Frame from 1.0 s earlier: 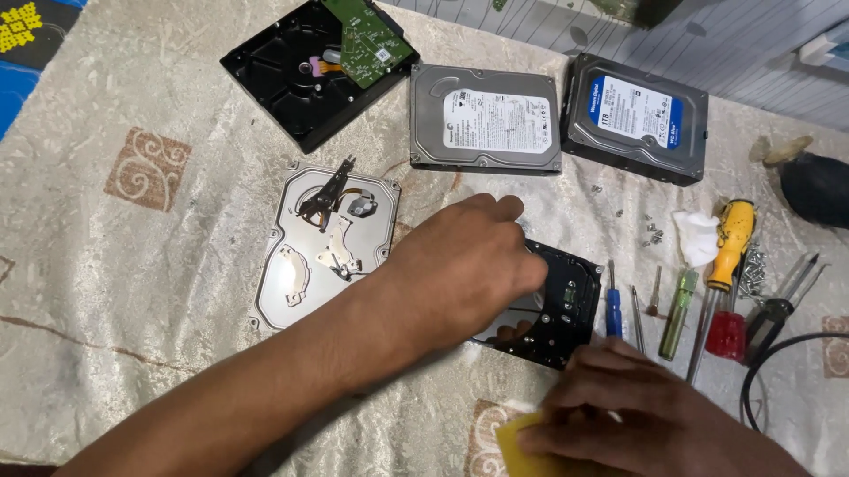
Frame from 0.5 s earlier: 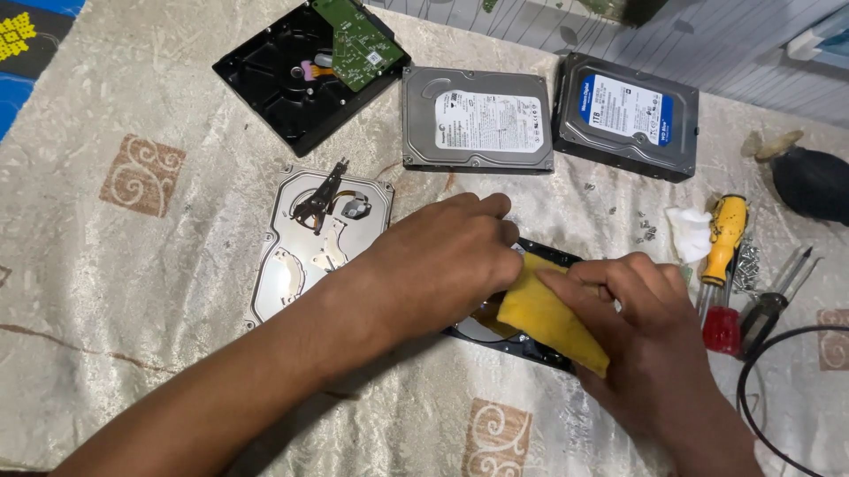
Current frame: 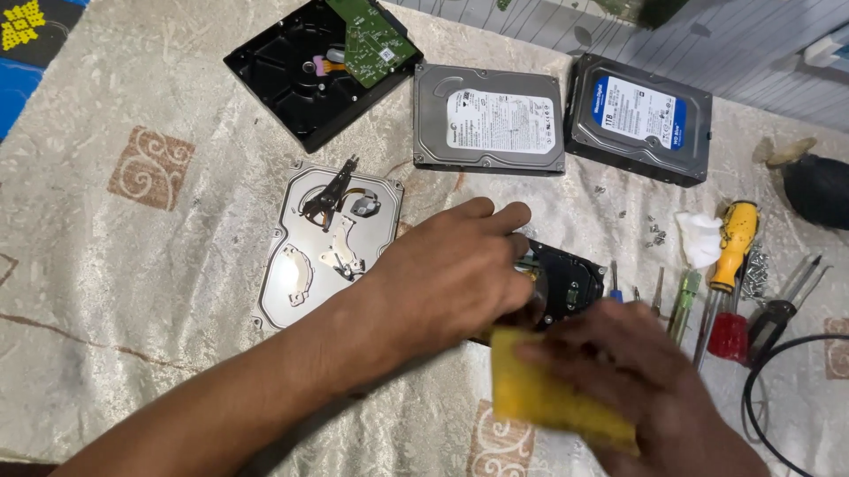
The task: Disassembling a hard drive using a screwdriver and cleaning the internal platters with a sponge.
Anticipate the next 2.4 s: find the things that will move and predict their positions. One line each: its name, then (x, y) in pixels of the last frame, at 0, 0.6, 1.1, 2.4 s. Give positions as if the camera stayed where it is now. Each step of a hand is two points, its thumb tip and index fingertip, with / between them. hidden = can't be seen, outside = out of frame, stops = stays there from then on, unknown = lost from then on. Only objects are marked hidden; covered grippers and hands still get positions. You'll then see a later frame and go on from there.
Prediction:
yellow sponge: (554, 391) (538, 352) (571, 345) (512, 396)
left hand: (519, 315)/(475, 307) (527, 317)/(491, 311) (497, 310)/(493, 298) (530, 305)/(500, 296)
right hand: (559, 426)/(523, 347) (554, 369)/(536, 310) (586, 357)/(560, 302) (538, 439)/(497, 354)

